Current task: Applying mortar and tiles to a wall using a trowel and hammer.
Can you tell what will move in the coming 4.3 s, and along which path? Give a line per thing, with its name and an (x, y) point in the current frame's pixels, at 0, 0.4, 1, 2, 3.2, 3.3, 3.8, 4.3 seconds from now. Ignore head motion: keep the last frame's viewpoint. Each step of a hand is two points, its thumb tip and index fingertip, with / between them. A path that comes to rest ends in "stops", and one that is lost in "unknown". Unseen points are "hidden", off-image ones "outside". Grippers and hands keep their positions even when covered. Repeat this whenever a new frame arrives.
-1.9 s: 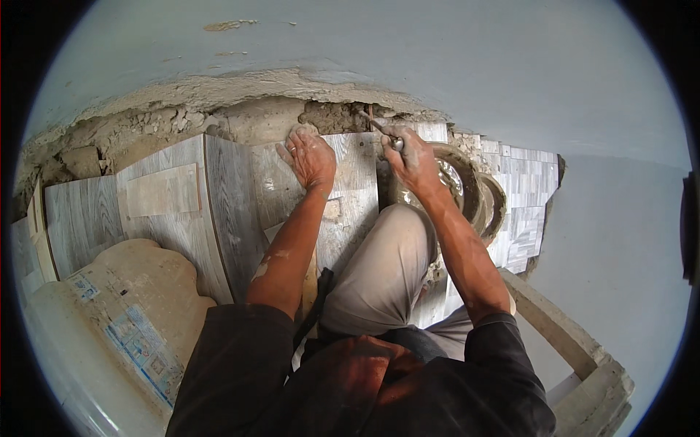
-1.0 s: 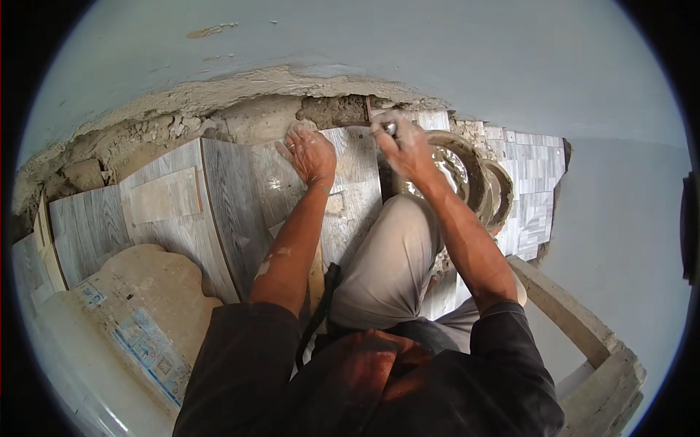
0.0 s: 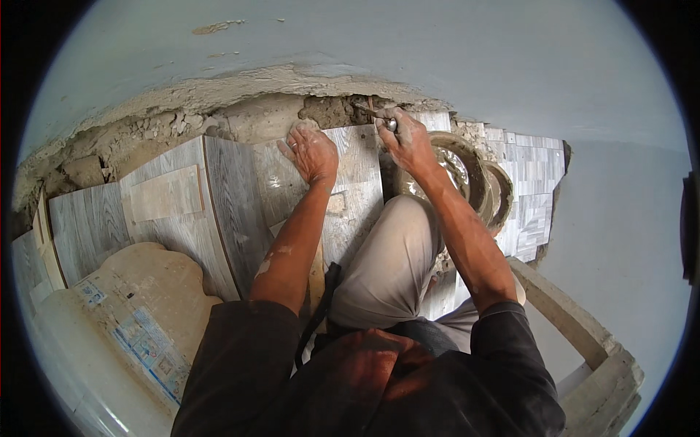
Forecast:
metal rod chisel: (378, 116) (375, 113) (380, 116) (379, 122) (359, 125) (363, 125) (379, 118) (373, 120)
right hand: (381, 123)/(382, 112) (375, 122)/(377, 111) (386, 126)/(389, 117) (384, 130)/(387, 123) (370, 131)/(371, 121) (371, 129)/(373, 122) (379, 124)/(379, 118) (380, 134)/(381, 124)

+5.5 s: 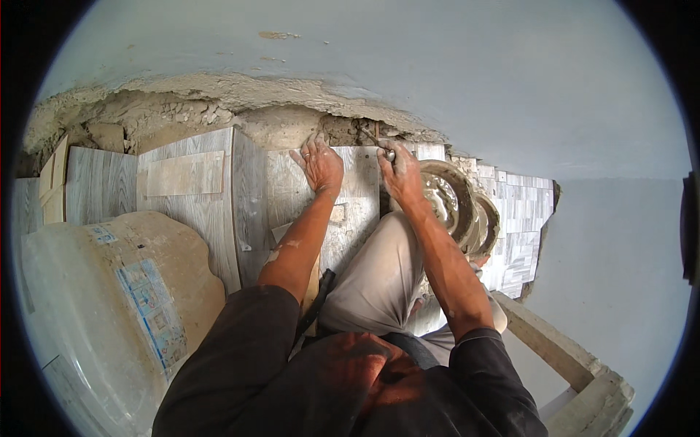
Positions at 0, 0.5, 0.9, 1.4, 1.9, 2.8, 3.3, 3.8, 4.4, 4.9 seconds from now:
metal rod chisel: (377, 142) (536, 262) (544, 332) (537, 325) (533, 329) (513, 342) (517, 324) (522, 323) (522, 322) (520, 296)
left hand: (326, 147)/(320, 136) (326, 135)/(317, 129) (325, 124)/(320, 119) (369, 197)/(365, 186) (388, 237)/(388, 229) (353, 137)/(351, 135) (355, 141)/(351, 138) (352, 141)/(350, 139) (361, 150)/(363, 150) (360, 129)/(372, 131)
right hand: (381, 154)/(382, 145) (551, 281)/(549, 270) (551, 358)/(550, 348) (543, 347)/(541, 338) (539, 350)/(538, 341) (519, 369)/(517, 361) (528, 352)/(525, 343) (534, 349)/(532, 340) (534, 347)/(531, 340) (537, 320)/(533, 311)

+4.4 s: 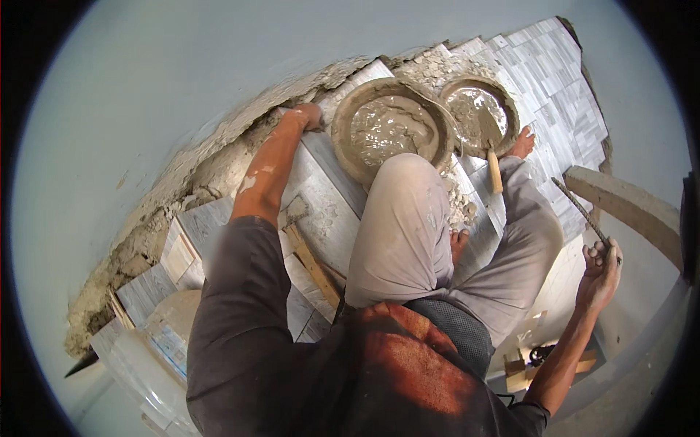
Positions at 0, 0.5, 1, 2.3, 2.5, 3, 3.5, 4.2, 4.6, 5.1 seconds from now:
metal rod chisel: (585, 216) (550, 185) (526, 193) (315, 242) (326, 236) stops
hammer with wooden handle: (310, 258) (310, 258) (310, 258) (310, 258) (310, 258) (310, 258) (305, 265) (313, 206) (376, 102) (338, 106)
left hand: (313, 126)/(318, 123) (280, 120)/(294, 111) (290, 117)/(299, 108) (301, 134)/(300, 117) (300, 134)/(298, 117) (298, 137)/(296, 118) stops
right hand: (614, 249)/(608, 237) (596, 214)/(587, 200) (578, 213)/(567, 198) (307, 207)/(318, 207) (323, 206)/(329, 201) (295, 227)/(290, 215) (277, 242)/(265, 241) (350, 198)/(306, 164) (396, 101)/(402, 83) (343, 110)/(356, 116)

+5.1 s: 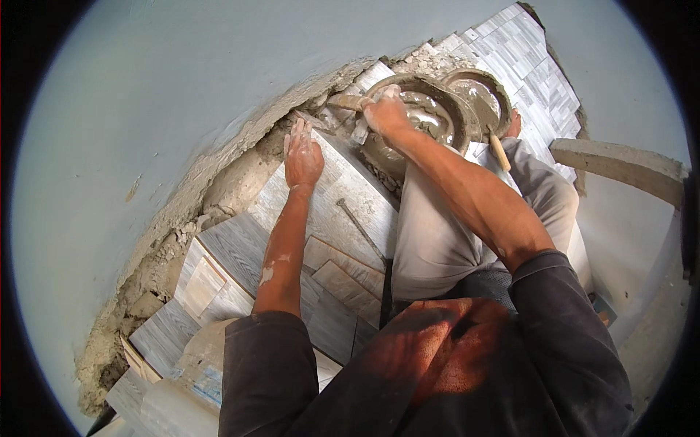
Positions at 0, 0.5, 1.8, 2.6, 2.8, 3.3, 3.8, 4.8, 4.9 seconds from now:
hammer with wooden handle: (354, 105) (352, 111) (365, 110) (366, 112) (370, 110) (366, 111) (356, 108) (364, 112) (366, 110)
right hand: (362, 108)/(371, 115) (361, 109)/(365, 115) (384, 97)/(382, 104) (386, 90)/(390, 101) (394, 90)/(401, 100) (389, 96)/(403, 101) (376, 97)/(379, 106) (391, 102)/(406, 96) (398, 98)/(409, 96)

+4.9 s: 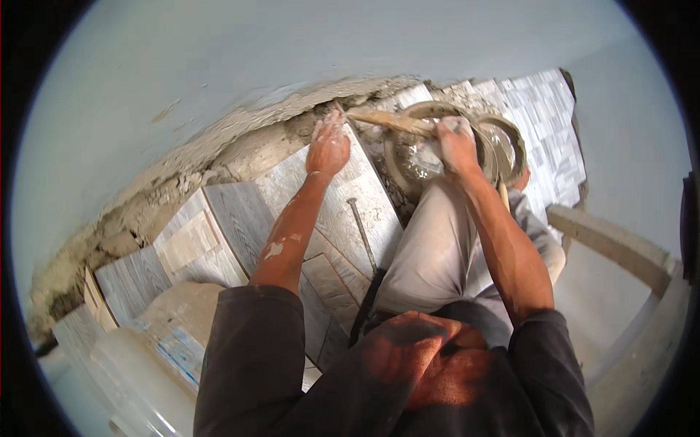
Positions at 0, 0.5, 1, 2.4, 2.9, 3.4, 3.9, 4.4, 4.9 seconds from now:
hammer with wooden handle: (402, 123) (413, 127) (462, 149) (326, 207) (303, 210) (294, 229) (304, 254) (300, 255) (298, 257)
trowel with wooden handle: (502, 181) (502, 181) (502, 181) (502, 181) (494, 171) (495, 173) (504, 170) (504, 170) (503, 153)
left hand: (344, 135)/(342, 116) (346, 135)/(343, 116) (342, 129)/(336, 112) (341, 220)/(324, 207) (315, 219)/(298, 224) (307, 232)/(282, 234) (312, 217)/(276, 213) (310, 215)/(277, 197) (311, 216)/(278, 203)
right hand: (436, 123)/(444, 124) (452, 127)/(462, 123) (520, 175)/(522, 157) (525, 207)/(526, 200) (491, 200)/(495, 193) (491, 190)/(495, 185) (510, 178)/(519, 174) (510, 186)/(510, 183) (520, 177)/(522, 173)

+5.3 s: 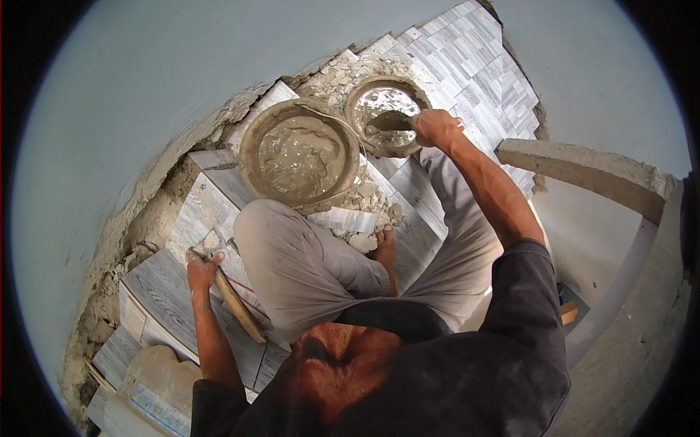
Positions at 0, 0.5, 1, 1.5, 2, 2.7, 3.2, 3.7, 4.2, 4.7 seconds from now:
trowel with wooden handle: (398, 122) (402, 134) (401, 137) (382, 111) (408, 111) (412, 131) stops
right hand: (423, 134)/(425, 132) (427, 136)/(429, 132) (429, 146)/(425, 144) (403, 135)/(407, 131) (422, 131)/(434, 126) (432, 148)/(435, 145) (422, 141)/(428, 142) (432, 143)/(434, 140) (431, 133)/(428, 133) (430, 137)/(429, 137)

